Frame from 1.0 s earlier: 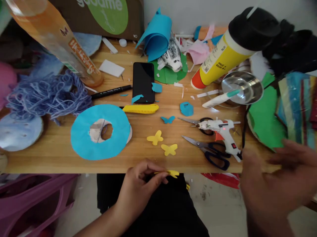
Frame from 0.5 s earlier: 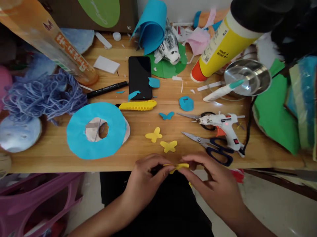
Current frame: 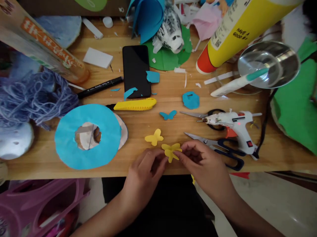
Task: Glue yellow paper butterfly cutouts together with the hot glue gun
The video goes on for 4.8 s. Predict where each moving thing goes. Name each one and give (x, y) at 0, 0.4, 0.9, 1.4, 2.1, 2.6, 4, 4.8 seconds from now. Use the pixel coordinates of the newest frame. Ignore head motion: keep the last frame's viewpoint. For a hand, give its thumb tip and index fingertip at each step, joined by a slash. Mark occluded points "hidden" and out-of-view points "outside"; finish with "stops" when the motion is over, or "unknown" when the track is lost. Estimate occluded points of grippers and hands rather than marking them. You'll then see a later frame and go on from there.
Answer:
left hand: (163, 159)/(166, 157) (163, 154)/(165, 153) (161, 155)/(163, 153) (162, 154)/(165, 154) (164, 165)/(167, 151) (166, 160)/(169, 146) (166, 158)/(168, 145) (166, 159)/(170, 148)
right hand: (176, 151)/(179, 152) (174, 148)/(179, 151) (174, 149)/(178, 151) (174, 149)/(179, 150) (177, 158)/(178, 142) (179, 156)/(176, 142) (180, 157)/(177, 144) (185, 153)/(178, 145)

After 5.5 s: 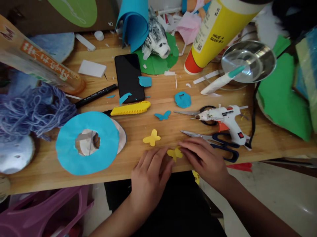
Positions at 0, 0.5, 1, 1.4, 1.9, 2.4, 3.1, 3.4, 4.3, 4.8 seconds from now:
yellow paper butterfly: (175, 153) (168, 161) (167, 162) (165, 160) (166, 161) (167, 161) (166, 156) (167, 156) (163, 155) (163, 152)
left hand: (169, 160)/(168, 147) (167, 161)/(171, 162) (164, 162)/(167, 166) (162, 162)/(161, 163) (163, 162)/(160, 167) (159, 160)/(157, 166) (161, 161)/(156, 163) (164, 162)/(157, 163) (163, 167)/(156, 167) (159, 163)/(157, 162)
right hand: (186, 150)/(178, 144) (179, 155)/(174, 149) (179, 160)/(174, 160) (180, 157)/(171, 158) (177, 154)/(173, 155) (175, 153)/(173, 155) (174, 150)/(173, 151) (174, 149)/(172, 151) (161, 172)/(164, 160) (170, 163)/(163, 158)

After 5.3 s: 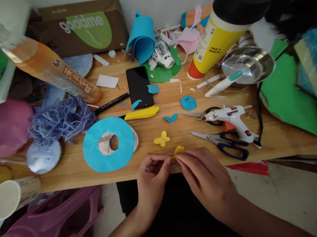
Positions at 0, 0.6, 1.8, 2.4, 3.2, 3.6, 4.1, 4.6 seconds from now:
yellow paper butterfly: (176, 153) (177, 159) (179, 154) (180, 155) (181, 160) (185, 161) (186, 163) (187, 163)
yellow paper butterfly: hidden (184, 160) (187, 155) (190, 159) (185, 166) (190, 167) stops
left hand: (172, 158)/(169, 160) (172, 158)/(169, 161) (170, 153)/(167, 158) (172, 154)/(167, 159) (174, 158)/(170, 164) (179, 165)/(176, 166) (180, 169)/(176, 171) (180, 170)/(176, 173)
right hand: (185, 164)/(175, 158) (186, 163)/(181, 161) (191, 159)/(189, 157) (196, 160)/(189, 157) (194, 171)/(191, 169) (195, 171)/(196, 165) (196, 171)/(196, 171) (194, 169)/(194, 169)

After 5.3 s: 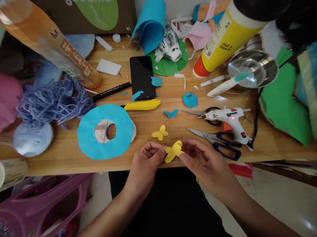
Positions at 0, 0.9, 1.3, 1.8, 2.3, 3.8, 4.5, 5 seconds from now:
yellow paper butterfly: (173, 151) (159, 153) (164, 154) (172, 150) stops
yellow paper butterfly: (160, 133) (160, 133) (160, 133) (160, 133) (163, 140) (162, 142) (164, 144) (165, 146)
left hand: (169, 147)/(164, 150) (161, 155)/(158, 157) (163, 161)/(158, 159) (157, 151)/(156, 143) (154, 140)/(153, 135) (160, 149)/(160, 147) (164, 153)/(162, 153) (163, 156)/(160, 155)
right hand: (180, 155)/(179, 145) (162, 157)/(163, 151) (161, 156)/(164, 156) (185, 147)/(185, 143) (165, 131)/(163, 133) (164, 148)/(167, 136) (168, 145)/(162, 136) (177, 148)/(165, 145)

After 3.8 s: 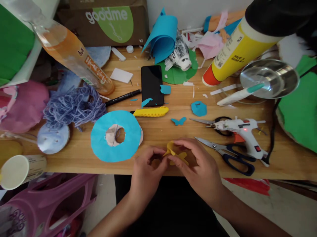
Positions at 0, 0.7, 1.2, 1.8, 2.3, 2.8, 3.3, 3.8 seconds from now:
yellow paper butterfly: (179, 159) (179, 159) (179, 159) (176, 160) (174, 160) stops
yellow paper butterfly: (170, 149) (171, 152) (172, 154) stops
left hand: (167, 156)/(167, 155) (172, 161)/(169, 162) (170, 164)/(167, 163) (173, 168)/(171, 167) (171, 161)/(168, 160) (170, 157)/(165, 156) (171, 158)/(162, 149) (172, 157)/(162, 150)
right hand: (171, 157)/(175, 144) (176, 153)/(170, 144) (185, 157)/(173, 153) (180, 158)/(180, 159) (178, 159)/(175, 151) (176, 156)/(175, 155) (177, 155)/(176, 156) (177, 158)/(177, 157)

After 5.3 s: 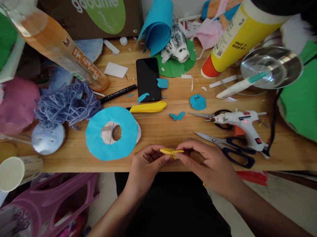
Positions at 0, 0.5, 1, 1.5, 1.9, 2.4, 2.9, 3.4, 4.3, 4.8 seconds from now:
left hand: (173, 156)/(167, 152) (173, 158)/(169, 156) (172, 157)/(168, 155) (172, 157)/(168, 155) (172, 157)/(169, 155) (172, 159)/(170, 157) (172, 159)/(171, 158) (172, 159)/(170, 158) (170, 161)/(167, 146) (168, 161)/(168, 155)
right hand: (177, 153)/(176, 153) (176, 154)/(174, 154) (176, 153)/(174, 155) (177, 153)/(175, 156) (176, 154)/(175, 157) (177, 154)/(175, 156) (178, 155)/(175, 156) (178, 155)/(176, 157) (177, 154)/(173, 151) (176, 158)/(173, 162)

